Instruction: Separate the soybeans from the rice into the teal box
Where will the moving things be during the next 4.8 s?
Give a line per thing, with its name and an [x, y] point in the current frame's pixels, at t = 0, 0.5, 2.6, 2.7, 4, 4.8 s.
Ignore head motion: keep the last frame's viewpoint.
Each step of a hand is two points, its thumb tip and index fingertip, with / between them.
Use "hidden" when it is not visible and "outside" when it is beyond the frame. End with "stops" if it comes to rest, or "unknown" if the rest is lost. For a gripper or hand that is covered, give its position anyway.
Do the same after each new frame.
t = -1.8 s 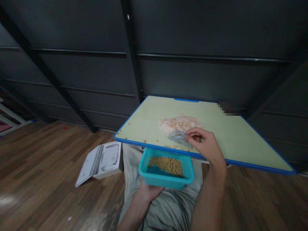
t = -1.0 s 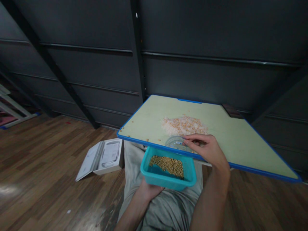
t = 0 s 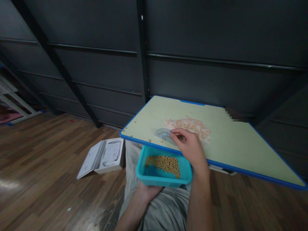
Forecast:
teal plastic box: [165, 167] [148, 166] [172, 172] [172, 172] [169, 169] [167, 168]
clear plastic protractor: [166, 135] [153, 128] [202, 123] [202, 125] [189, 123] [186, 127]
left hand: [158, 160]/[163, 153] [141, 158]/[151, 153] [163, 168]/[166, 162] [164, 168]/[167, 162] [162, 161]/[166, 158] [159, 160]/[164, 163]
right hand: [171, 135]/[168, 134] [157, 126]/[155, 127] [211, 125]/[210, 127] [210, 125]/[209, 127] [196, 126]/[194, 124] [193, 128]/[193, 127]

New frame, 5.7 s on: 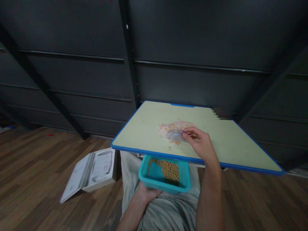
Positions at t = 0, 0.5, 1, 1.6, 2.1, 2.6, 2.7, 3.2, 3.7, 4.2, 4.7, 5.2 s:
clear plastic protractor: [175, 135] [175, 134] [175, 137] [174, 138] [173, 139] [173, 140] [173, 140] [172, 142] [171, 145] [171, 147] [171, 143] [176, 133]
right hand: [183, 134]/[182, 133] [183, 134]/[181, 132] [181, 135]/[180, 134] [181, 137]/[179, 136] [180, 138]/[179, 138] [179, 140]/[179, 139] [179, 141]/[179, 140] [178, 142]/[178, 141] [178, 145]/[177, 143] [178, 147]/[178, 146] [178, 142]/[178, 142] [183, 134]/[182, 133]

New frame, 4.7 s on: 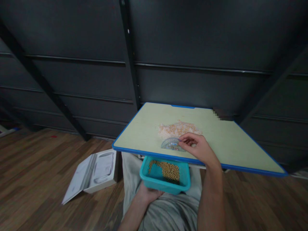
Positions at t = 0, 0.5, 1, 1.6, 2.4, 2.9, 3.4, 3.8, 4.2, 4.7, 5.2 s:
clear plastic protractor: [172, 144] [176, 134] [174, 136] [174, 137] [171, 142] [171, 147] [171, 149] [171, 148] [176, 134] [198, 151] [196, 145]
right hand: [179, 143]/[179, 143] [183, 135]/[182, 133] [182, 136]/[180, 135] [181, 137]/[180, 136] [178, 141]/[177, 140] [177, 145]/[177, 145] [178, 149]/[178, 148] [178, 148]/[178, 147] [184, 136]/[183, 136] [207, 148]/[207, 149] [203, 144]/[203, 144]

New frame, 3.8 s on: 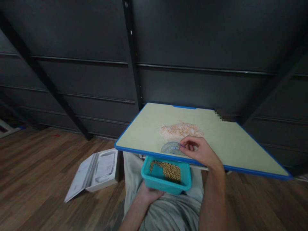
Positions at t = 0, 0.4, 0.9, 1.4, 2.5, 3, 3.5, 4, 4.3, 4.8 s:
clear plastic protractor: [172, 148] [178, 135] [199, 151] [197, 145] [187, 135] [188, 132] [187, 133] [186, 134] [186, 134] [184, 137]
right hand: [180, 149]/[179, 148] [185, 136]/[185, 136] [208, 149]/[208, 150] [204, 145]/[204, 144] [195, 135]/[193, 134] [195, 133]/[195, 133] [194, 135]/[194, 133] [193, 136]/[193, 134] [193, 136]/[192, 135] [191, 139]/[190, 138]

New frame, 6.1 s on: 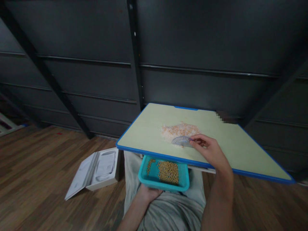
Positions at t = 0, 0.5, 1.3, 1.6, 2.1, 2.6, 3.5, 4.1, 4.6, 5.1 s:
clear plastic protractor: [182, 141] [181, 146] [181, 153] [180, 142] [186, 135] [191, 131] [185, 137] [183, 140] [182, 142] [182, 144]
right hand: [190, 141]/[189, 141] [189, 145]/[187, 145] [187, 151]/[187, 151] [188, 142]/[187, 142] [194, 135]/[195, 136] [197, 134]/[198, 134] [191, 138]/[193, 139] [190, 140]/[191, 141] [190, 143]/[190, 143] [189, 144]/[189, 144]

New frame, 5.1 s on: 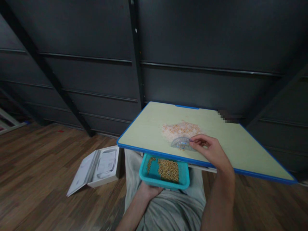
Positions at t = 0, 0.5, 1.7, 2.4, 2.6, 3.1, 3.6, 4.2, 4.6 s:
clear plastic protractor: [182, 142] [181, 146] [180, 141] [179, 138] [179, 137] [178, 139] [178, 142] [175, 146] [175, 148]
right hand: [190, 143]/[190, 143] [188, 146]/[188, 145] [189, 144]/[188, 143] [187, 140]/[185, 139] [187, 139]/[186, 138] [186, 140]/[185, 139] [186, 141]/[185, 140] [183, 146]/[182, 145] [183, 148]/[182, 147]

